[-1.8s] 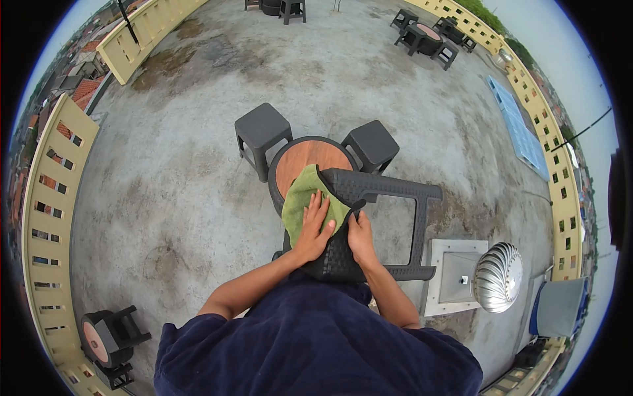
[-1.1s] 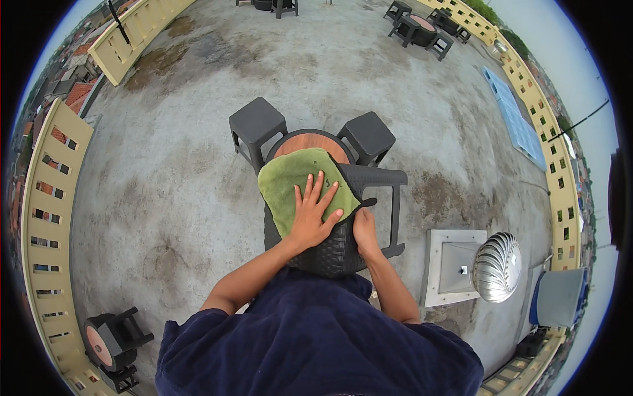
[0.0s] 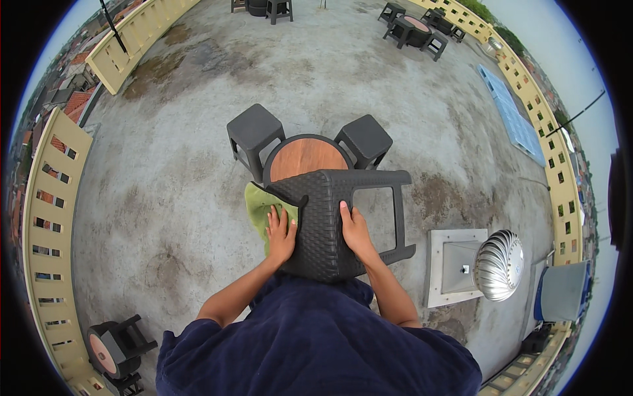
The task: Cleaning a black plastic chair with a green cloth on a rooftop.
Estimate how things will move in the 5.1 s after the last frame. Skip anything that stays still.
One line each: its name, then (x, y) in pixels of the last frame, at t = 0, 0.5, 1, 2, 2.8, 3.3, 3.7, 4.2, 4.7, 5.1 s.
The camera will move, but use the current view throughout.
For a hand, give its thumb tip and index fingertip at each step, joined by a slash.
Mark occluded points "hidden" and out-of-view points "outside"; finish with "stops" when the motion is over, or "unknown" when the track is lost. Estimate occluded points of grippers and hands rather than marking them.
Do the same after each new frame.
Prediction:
black plastic stool: (338, 223) (332, 223) (334, 225) (344, 226) (351, 224) (355, 213) (361, 211) (355, 204) (338, 213) (340, 211)
green cloth with grey back: (270, 213) (302, 190) (315, 194) (279, 207) (285, 219) (304, 175) (303, 218) (284, 183) (315, 145) (324, 164)
left hand: (294, 222)/(285, 208) (311, 198)/(308, 176) (328, 211)/(325, 179) (294, 224)/(285, 207) (296, 236)/(292, 223) (312, 211)/(309, 188) (318, 248)/(318, 237) (303, 212)/(304, 195) (322, 175)/(320, 150) (333, 165)/(324, 161)
right hand: (344, 202)/(342, 213) (340, 207)/(338, 211) (345, 211)/(340, 211) (344, 206)/(340, 213) (343, 209)/(342, 215) (349, 203)/(347, 201) (359, 194)/(355, 192) (360, 190)/(355, 188) (359, 196)/(350, 196) (355, 197)/(347, 201)

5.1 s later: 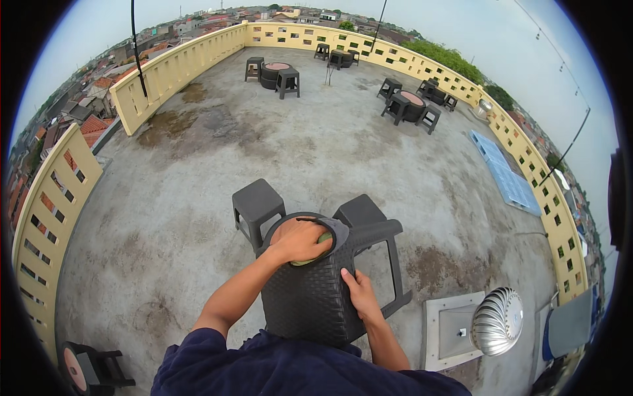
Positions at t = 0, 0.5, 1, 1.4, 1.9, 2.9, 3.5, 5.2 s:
black plastic stool: (331, 282) (340, 284) (344, 279) (340, 268) (310, 288) (310, 288) (291, 294) (302, 297)
green cloth with grey back: (318, 241) (278, 254) (281, 313) (261, 263) (324, 259) (338, 262) (330, 266) (348, 273)
left hand: (326, 242)/(319, 238) (280, 240)/(291, 246) (282, 293)/(303, 299) (291, 285)/(284, 270) (341, 318)/(348, 294) (256, 273)/(275, 275) (255, 265)/(276, 274) (318, 293)/(299, 271)
right hand: (345, 270)/(337, 273) (346, 271)/(341, 272) (360, 272)/(356, 271) (363, 264)/(354, 261) (347, 287)/(335, 276) (360, 271)/(351, 270) (324, 291)/(335, 278) (329, 280)/(333, 255)

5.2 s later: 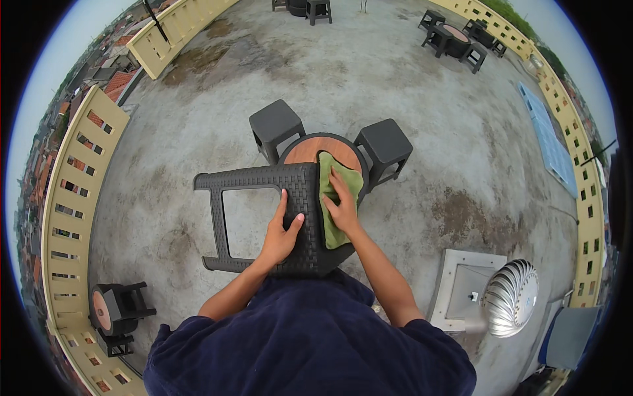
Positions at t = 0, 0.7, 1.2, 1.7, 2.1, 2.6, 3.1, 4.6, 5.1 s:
black plastic stool: (282, 220) (265, 223) (264, 220) (260, 212) (244, 197) (230, 196) (263, 210) (254, 213) (256, 217)
green cloth with grey back: (339, 198) (293, 197) (290, 212) (287, 198) (282, 190) (285, 184) (313, 186) (297, 197) (298, 190)
left hand: (299, 216)/(282, 191) (260, 211)/(275, 202) (233, 208)/(272, 206) (227, 201)/(275, 199) (211, 172)/(265, 162) (221, 178)/(272, 163) (241, 200)/(289, 195) (258, 206)/(289, 201) (255, 208)/(286, 204)
right hand: (316, 204)/(324, 176) (270, 226)/(264, 209) (276, 236)/(268, 217) (267, 209)/(267, 186) (269, 199)/(267, 176) (273, 181)/(274, 157) (288, 164)/(303, 157) (284, 205)/(284, 184) (289, 201)/(289, 178)

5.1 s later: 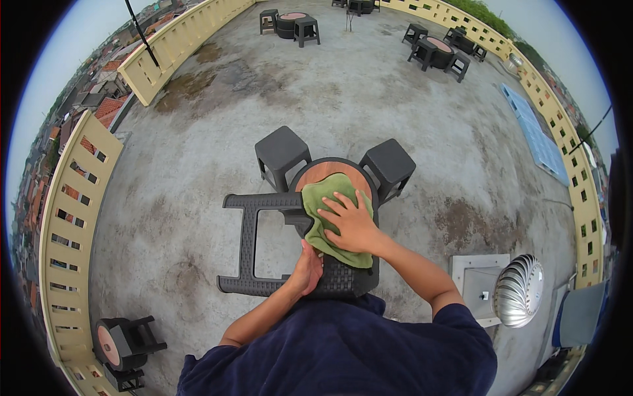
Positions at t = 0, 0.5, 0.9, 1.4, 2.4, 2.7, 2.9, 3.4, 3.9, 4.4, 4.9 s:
black plastic stool: (300, 247) (303, 246) (304, 244) (303, 242) (288, 243) (297, 236) (302, 239) (342, 252) (336, 262) (290, 271) (247, 279)
green cloth with grey back: (337, 218) (335, 215) (336, 215) (339, 212) (316, 213) (355, 209) (321, 211) (355, 213) (362, 221) (334, 228) (314, 236)
left hand: (303, 239)/(325, 231) (301, 238)/(328, 231) (303, 237)/(330, 233) (286, 229)/(328, 227) (295, 228)/(307, 221) (295, 227)/(307, 226) (302, 227)/(313, 227) (325, 245)/(333, 246) (325, 258)/(333, 259) (298, 273)/(297, 261) (270, 287)/(256, 254)
right hand: (329, 228)/(327, 206) (316, 208)/(325, 191) (322, 202)/(332, 195) (318, 221)/(322, 205) (309, 219)/(304, 193) (331, 209)/(336, 187) (317, 213)/(317, 185) (344, 192)/(334, 196) (346, 204)/(337, 211) (309, 209)/(303, 217) (300, 214)/(297, 216)

